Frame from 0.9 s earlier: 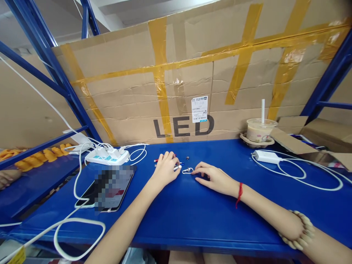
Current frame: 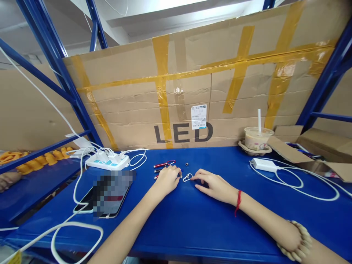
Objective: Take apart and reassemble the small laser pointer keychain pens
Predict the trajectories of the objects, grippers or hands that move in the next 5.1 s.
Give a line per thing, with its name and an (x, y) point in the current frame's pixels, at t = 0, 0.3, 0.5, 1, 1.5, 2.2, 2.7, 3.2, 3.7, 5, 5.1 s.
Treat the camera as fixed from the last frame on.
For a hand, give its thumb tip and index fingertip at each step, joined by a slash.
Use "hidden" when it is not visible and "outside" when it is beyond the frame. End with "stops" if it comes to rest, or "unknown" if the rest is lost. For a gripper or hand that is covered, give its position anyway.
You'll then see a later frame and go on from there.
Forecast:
red laser pointer pen: (162, 165) (162, 165) (162, 166) (184, 164) (197, 178) (202, 175) (203, 175) (204, 177) (206, 176) (204, 173) (204, 173)
left hand: (178, 177)/(181, 177) (165, 162)/(168, 159) (160, 164)/(161, 165) (180, 164)/(182, 162) (194, 178)/(199, 178) (185, 165)/(187, 164) (184, 164)/(187, 166) (183, 163)/(188, 167) (175, 158)/(186, 161) (175, 160)/(187, 164) (176, 160)/(188, 164)
right hand: (197, 185)/(190, 182) (197, 186)/(190, 183) (197, 187)/(190, 183) (198, 174)/(194, 158) (195, 178)/(197, 187) (197, 175)/(193, 173) (197, 175)/(193, 174) (196, 177)/(193, 177) (196, 176)/(195, 177) (197, 174)/(195, 173) (197, 174)/(194, 173)

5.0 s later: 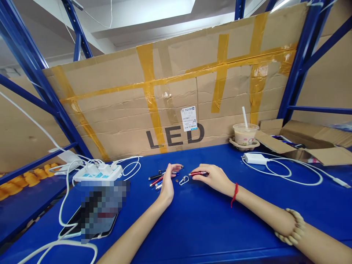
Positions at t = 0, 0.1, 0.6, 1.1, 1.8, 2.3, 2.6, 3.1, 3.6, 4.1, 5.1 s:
red laser pointer pen: (199, 173) (198, 174) (199, 174) (199, 175) (198, 174) (204, 166) (209, 163) stops
black laser pointer pen: (156, 177) (156, 177) (156, 177) (156, 177) (156, 177) (156, 177) (156, 177) (162, 168) (165, 164) (155, 167) (148, 167)
left hand: (169, 164)/(182, 167) (170, 164)/(183, 167) (170, 164)/(182, 167) (170, 164)/(181, 168) (169, 164)/(179, 168) (165, 171)/(167, 167) (154, 175)/(154, 174) (161, 169)/(162, 168) (169, 165)/(167, 159) (158, 168)/(157, 164) (163, 163)/(154, 164)
right hand: (192, 176)/(190, 175) (192, 176)/(189, 175) (192, 175)/(189, 175) (192, 178)/(191, 178) (194, 172)/(190, 175) (206, 167)/(199, 163) (215, 162)/(205, 160) (203, 169)/(196, 166) (198, 176)/(192, 173) (197, 178)/(191, 175) (192, 172)/(185, 166)

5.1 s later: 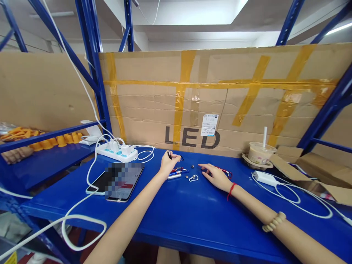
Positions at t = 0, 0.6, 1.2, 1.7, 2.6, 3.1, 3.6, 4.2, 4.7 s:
black laser pointer pen: (170, 155) (183, 159) (189, 164) (185, 163) (197, 166) (196, 166) (190, 164) stops
black pen cap with clip: hidden hidden (195, 169) (199, 169) (204, 170) (201, 175) (200, 173) (201, 173) (196, 170)
left hand: (181, 156)/(173, 155) (194, 157)/(185, 160) (197, 159)/(194, 164) (186, 151)/(186, 161) (198, 163)/(197, 172) (200, 167)/(204, 164) (195, 163)/(192, 166) (200, 168)/(192, 168) (197, 166)/(189, 166)
right hand: (203, 172)/(197, 166) (197, 163)/(193, 157) (197, 163)/(195, 163) (204, 156)/(204, 159) (201, 165)/(199, 167) (197, 173)/(196, 172) (200, 166)/(197, 165) (198, 167)/(195, 168) (195, 170)/(192, 166)

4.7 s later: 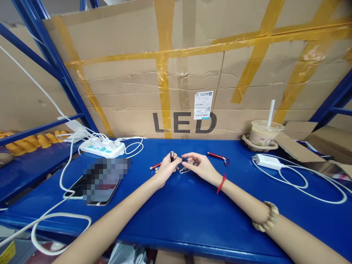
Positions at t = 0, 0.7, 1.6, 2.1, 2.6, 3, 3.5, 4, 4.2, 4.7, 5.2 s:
black laser pointer pen: (172, 158) (176, 160) (182, 163) (179, 162) (180, 163) (181, 163) (182, 166) (181, 165) (181, 163) (178, 160) (179, 160)
left hand: (184, 158)/(175, 159) (178, 150)/(180, 160) (186, 165)/(190, 163) (185, 161)/(189, 161) (188, 161)/(187, 169) (186, 165)/(188, 164) (186, 167)/(187, 168) (184, 166)/(190, 163) (183, 164)/(189, 162) (180, 160)/(186, 157) (184, 162)/(184, 156)
right hand: (182, 163)/(181, 158) (188, 155)/(186, 155) (187, 163)/(189, 165) (186, 159)/(187, 156) (188, 161)/(185, 160) (189, 163)/(190, 167) (188, 165)/(194, 169) (186, 164)/(192, 169) (186, 162)/(191, 167) (185, 163)/(184, 153) (189, 160)/(183, 155)

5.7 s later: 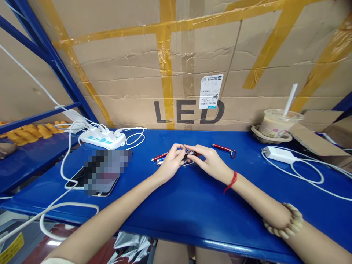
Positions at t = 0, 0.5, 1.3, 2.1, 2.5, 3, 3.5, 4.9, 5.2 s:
black laser pointer pen: (186, 152) (191, 155) (192, 157) (194, 157) (194, 157) (201, 148) (210, 150) (208, 147) (207, 147)
left hand: (187, 148)/(186, 150) (190, 151)/(187, 150) (177, 143)/(179, 144) (178, 143)/(180, 145) (178, 143)/(180, 145) (179, 147)/(180, 145) (175, 147)/(179, 146) (166, 153)/(162, 156) (159, 151)/(159, 152)
right hand: (189, 155)/(182, 148) (187, 155)/(180, 159) (188, 156)/(180, 155) (186, 158)/(183, 158) (186, 158)/(183, 158) (199, 149)/(196, 145) (212, 148)/(210, 143) (205, 143)/(203, 145) (203, 144)/(202, 146)

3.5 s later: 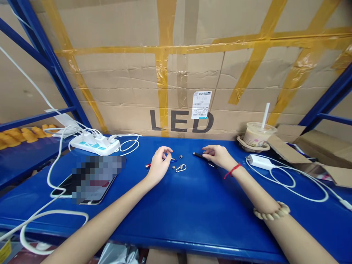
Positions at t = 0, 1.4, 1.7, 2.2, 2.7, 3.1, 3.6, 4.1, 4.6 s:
red laser pointer pen: (149, 166) (158, 161) (157, 158) (179, 162) (182, 160) (185, 158) (187, 164) stops
left hand: (170, 154)/(173, 153) (160, 159)/(157, 162) (153, 158)/(153, 159) (180, 162)/(181, 161) (180, 161)/(182, 158) (177, 162)/(180, 149) (166, 148)/(171, 149) (168, 150)/(174, 151) (168, 149)/(174, 152)
right hand: (203, 155)/(201, 151) (196, 150)/(195, 153) (195, 151)/(194, 153) (181, 165)/(178, 150) (182, 163)/(178, 161) (184, 159)/(179, 159) (181, 166)/(182, 167) stops

